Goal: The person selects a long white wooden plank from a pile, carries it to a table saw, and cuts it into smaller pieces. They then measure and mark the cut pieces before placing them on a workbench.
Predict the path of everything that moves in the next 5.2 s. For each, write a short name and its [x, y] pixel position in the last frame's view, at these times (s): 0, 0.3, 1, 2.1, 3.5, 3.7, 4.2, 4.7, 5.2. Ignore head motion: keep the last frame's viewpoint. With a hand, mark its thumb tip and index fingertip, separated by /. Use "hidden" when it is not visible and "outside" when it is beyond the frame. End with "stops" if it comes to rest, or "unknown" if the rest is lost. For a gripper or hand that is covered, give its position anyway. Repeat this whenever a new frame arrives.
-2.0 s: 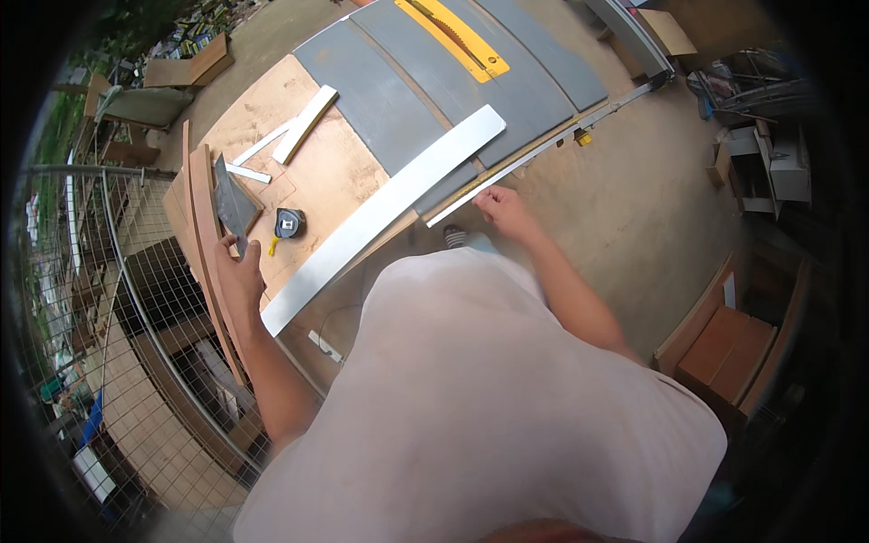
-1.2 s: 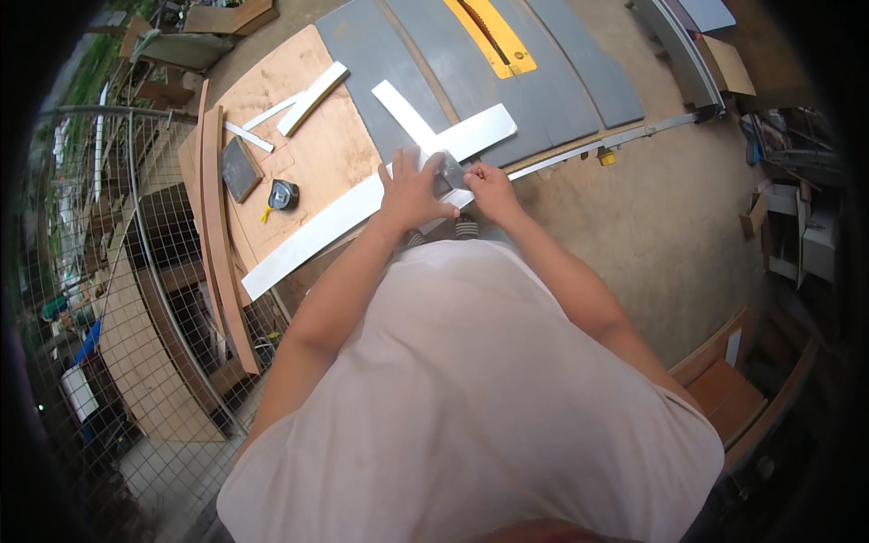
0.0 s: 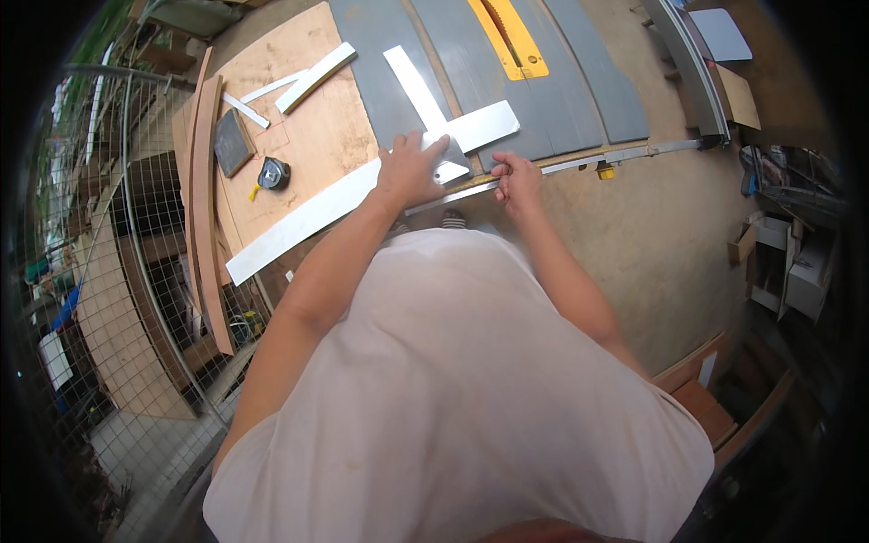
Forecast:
metal try square: [432, 118] [432, 115] [450, 105] stops
yellow pencil: [498, 168] [506, 151] hidden [489, 165] [484, 157] [483, 156] [488, 128] [489, 145] [489, 161]
left hand: [435, 187]/[446, 141] [436, 188]/[446, 141] [446, 172]/[465, 134] [442, 176]/[460, 136] [444, 182]/[461, 135] [443, 181]/[461, 135] [443, 182]/[461, 136] [443, 182]/[461, 136] [442, 174]/[458, 136]
right hand: [508, 152]/[493, 157] [522, 133]/[499, 140] [479, 127]/[477, 120] [480, 167]/[481, 166] [479, 165]/[480, 157] [479, 165]/[479, 156] [490, 138]/[490, 127] [484, 147]/[481, 136] [485, 172]/[488, 164]

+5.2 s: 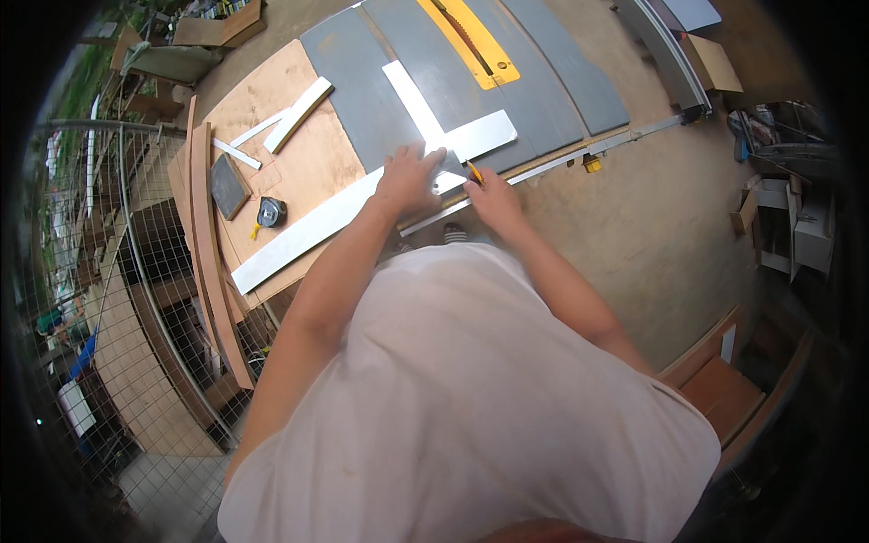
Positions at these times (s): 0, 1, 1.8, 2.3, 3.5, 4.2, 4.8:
yellow pencil: [475, 172] [467, 146] [461, 146] hidden [461, 177] [463, 159] [461, 167]
right hand: [473, 184]/[475, 176] [469, 155]/[471, 140] [464, 153]/[466, 139] [459, 152]/[458, 141] [467, 185]/[466, 176] [468, 171]/[468, 161] [459, 161]/[457, 150]

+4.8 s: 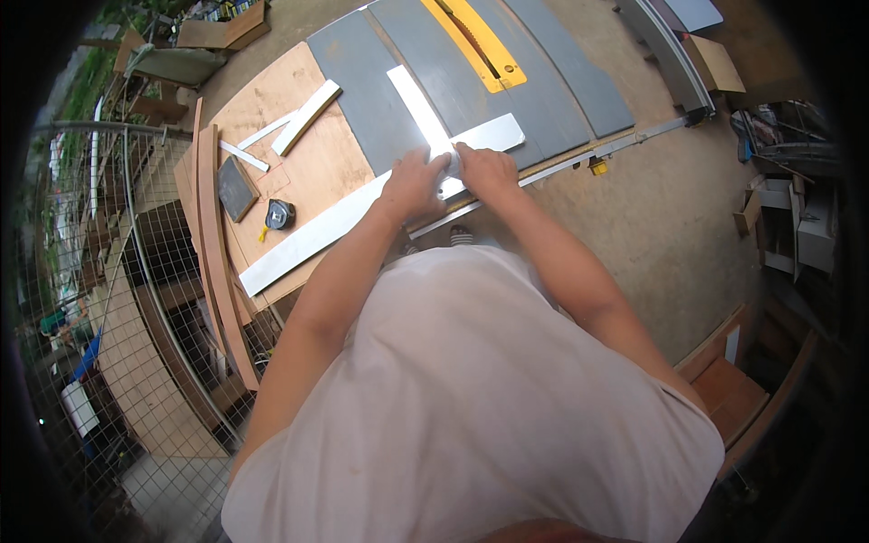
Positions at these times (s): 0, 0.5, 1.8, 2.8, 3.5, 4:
yellow pencil: [469, 170] [467, 177] hidden [463, 186] [476, 187] [485, 188]
right hand: [466, 165]/[464, 154] [475, 186]/[474, 176] [462, 161]/[457, 148] [470, 191]/[466, 181] [457, 154]/[454, 144] [491, 199]/[490, 191]

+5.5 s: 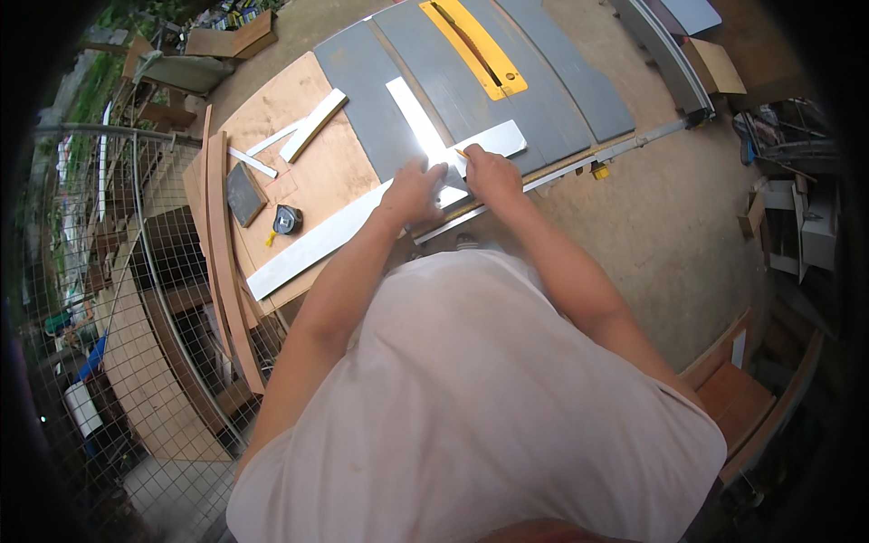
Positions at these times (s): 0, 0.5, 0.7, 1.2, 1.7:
yellow pencil: [462, 155] [477, 189] [483, 203] [464, 189] [468, 162]
right hand: [472, 164]/[475, 162] [469, 178]/[470, 175] [490, 203]/[490, 198] [462, 201]/[466, 188] [471, 172]/[473, 160]

